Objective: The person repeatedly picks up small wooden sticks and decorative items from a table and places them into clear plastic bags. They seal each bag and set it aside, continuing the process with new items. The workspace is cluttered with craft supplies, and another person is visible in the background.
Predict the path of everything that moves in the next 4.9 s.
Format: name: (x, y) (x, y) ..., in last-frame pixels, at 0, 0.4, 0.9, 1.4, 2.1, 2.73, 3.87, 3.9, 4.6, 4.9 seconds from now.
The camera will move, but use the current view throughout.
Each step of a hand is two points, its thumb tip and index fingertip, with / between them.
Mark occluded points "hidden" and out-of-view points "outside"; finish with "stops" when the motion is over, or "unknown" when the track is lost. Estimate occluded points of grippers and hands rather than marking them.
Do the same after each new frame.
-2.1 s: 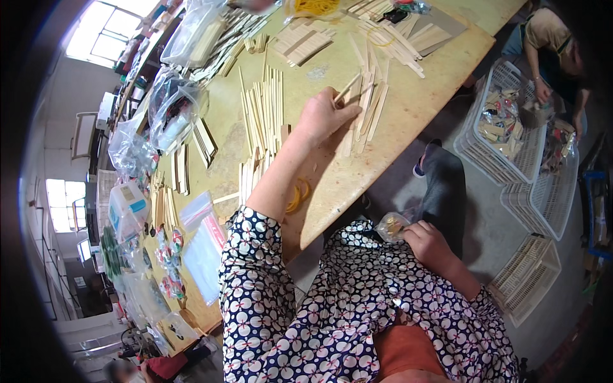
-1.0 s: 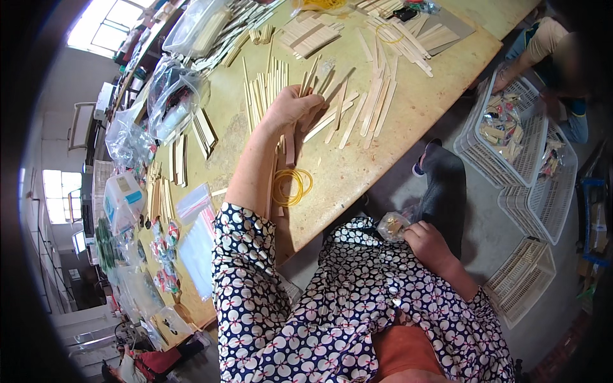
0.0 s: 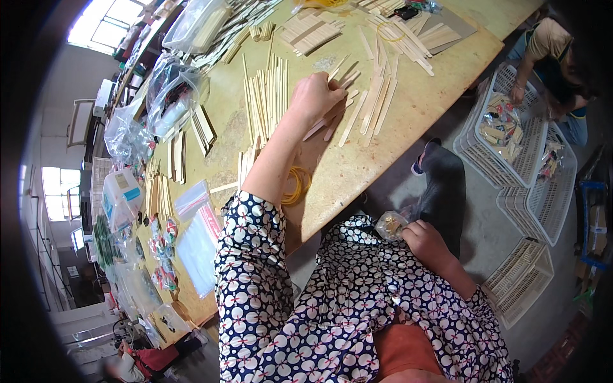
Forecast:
bunch of flat wooden craft sticks: (329, 80) (331, 80) (324, 88) (330, 103) (332, 102) (301, 101) (375, 223) (380, 222) hidden hidden
clear zip bag: (391, 225) (390, 225) (390, 225) (391, 224) (391, 225) (391, 224) (399, 215) (401, 215) (391, 231) (382, 231)
left hand: (342, 92)/(333, 90) (338, 92)/(331, 93) (338, 108)/(334, 104) (344, 124)/(321, 115) (328, 120)/(319, 113) (306, 88)/(316, 92) (378, 212)/(382, 211) (386, 214)/(388, 211) (366, 253)/(366, 250) (353, 260)/(358, 252)
right hand: (407, 242)/(405, 237) (407, 241)/(405, 238) (406, 240)/(405, 237) (407, 241)/(405, 238) (407, 241)/(405, 237) (408, 239)/(405, 236) (412, 241)/(406, 235) (412, 242)/(406, 235) (416, 250)/(411, 246) (417, 242)/(410, 237)

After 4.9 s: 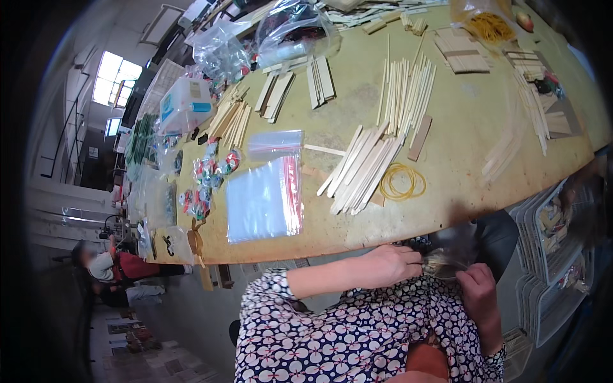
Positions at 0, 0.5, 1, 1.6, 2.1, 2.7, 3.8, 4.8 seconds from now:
clear zip bag: (444, 260) (450, 265) (466, 251) (452, 261) (457, 264) (455, 261) (461, 257) (561, 236)
black battery holder with red wires: hidden hidden (289, 47) (267, 62) (451, 261) hidden hidden hidden
left hand: (410, 275)/(417, 269) (302, 46)/(303, 37) (285, 52)/(292, 51) (263, 70)/(273, 66) (440, 258)/(456, 254) (434, 279)/(447, 238) (445, 248)/(453, 243) (435, 262)/(434, 261)
right hand: (463, 285)/(461, 278) (463, 274)/(459, 267) (465, 269)/(463, 260) (463, 286)/(463, 280) (463, 284)/(462, 279) (466, 287)/(469, 278) (482, 269)/(483, 265) (580, 252)/(578, 248)

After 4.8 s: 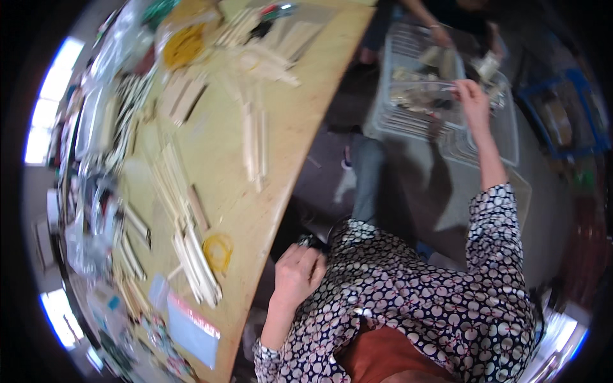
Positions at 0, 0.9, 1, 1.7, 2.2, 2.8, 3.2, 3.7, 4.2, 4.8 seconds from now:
clear zip bag: hidden (196, 319) (196, 316) (296, 246) (326, 225) (341, 217) (336, 215) (324, 236) (342, 210) hidden
left hand: (318, 259)/(315, 260) (198, 318)/(202, 323) (195, 322)/(203, 323) (329, 267)/(323, 268) (346, 240)/(348, 237) (338, 223)/(337, 222) (343, 239)/(341, 236) (319, 275)/(313, 271) (148, 289)/(144, 292) (145, 289)/(148, 289)
right hand: (453, 84)/(449, 82) (380, 140)/(378, 143) (374, 146)/(371, 149) (341, 249)/(340, 252) (344, 230)/(347, 236) (353, 228)/(359, 237) (351, 211)/(356, 220) (356, 235)/(352, 231) (362, 197)/(360, 197) (353, 196)/(351, 195)

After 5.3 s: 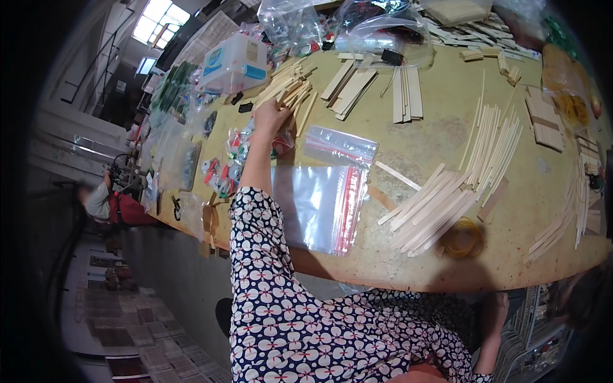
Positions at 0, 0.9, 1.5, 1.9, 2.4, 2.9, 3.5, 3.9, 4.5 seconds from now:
clear zip bag: hidden hidden (475, 296) (472, 293) (477, 288) (475, 305) (465, 304) (464, 299) (466, 296)
bunch of wooden sticks and slats: (284, 100) (303, 103) (366, 78) (377, 85) (377, 105) (465, 303) (456, 298) hidden hidden
left hand: (286, 110)/(279, 108) (307, 112)/(296, 113) (380, 95)/(367, 103) (392, 97)/(377, 107) (389, 94)/(395, 100) (479, 321)/(476, 304) (457, 293)/(457, 288) (448, 299)/(456, 292) (298, 172)/(299, 155)
right hand: (487, 300)/(489, 293) (489, 302)/(490, 292) (483, 307)/(484, 305) (477, 316)/(477, 314) (477, 313)/(477, 309) (468, 320)/(470, 319) (465, 328)/(469, 324) (466, 326)/(469, 320) (475, 314)/(473, 310)

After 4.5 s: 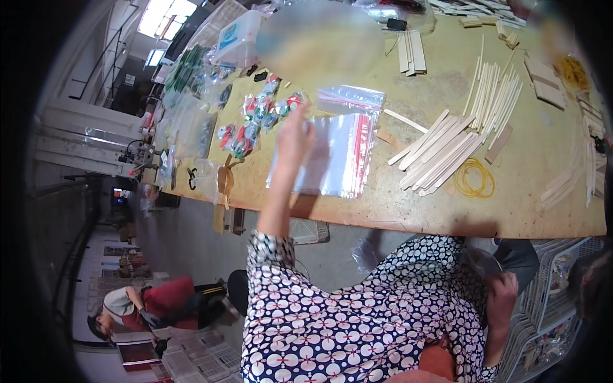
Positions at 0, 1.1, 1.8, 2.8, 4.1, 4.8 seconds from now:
clear zip bag: (482, 262) (492, 268) (497, 267) (482, 269) (495, 268) (478, 265)
small packet of colorful parts: (292, 103) (490, 279) hidden hidden hidden hidden
bunch of thin wooden sticks: hidden hidden hidden (478, 88) (479, 269) hidden
left hand: (311, 123)/(312, 107) (472, 277)/(488, 273) (480, 276)/(488, 276) (472, 65)/(479, 59) (479, 274)/(493, 263) (427, 147)/(418, 136)
right hand: (492, 284)/(489, 279) (486, 294)/(490, 291) (486, 293)/(488, 290) (484, 297)/(482, 289) (492, 297)/(494, 292) (483, 293)/(485, 287)

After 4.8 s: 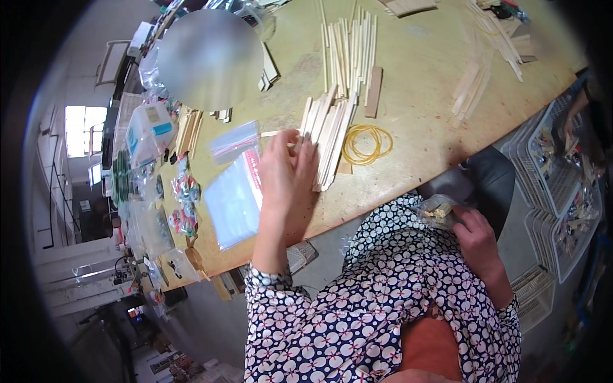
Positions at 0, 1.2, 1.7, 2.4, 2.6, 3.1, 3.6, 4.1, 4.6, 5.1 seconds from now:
few flat wooden craft sticks: (306, 120) (304, 143) (261, 160) hidden hidden hidden hidden hidden hidden hidden
thin wooden stick: hidden hidden hidden hidden hidden hidden (261, 43) (431, 230) hidden hidden
left hand: (311, 146)/(300, 141) (305, 150)/(299, 144) (279, 163)/(273, 160) (434, 229)/(436, 221) (389, 204)/(395, 176) (320, 121)/(316, 119) (282, 59)/(278, 59) (418, 237)/(417, 231) (436, 220)/(437, 211) (472, 152)/(480, 142)

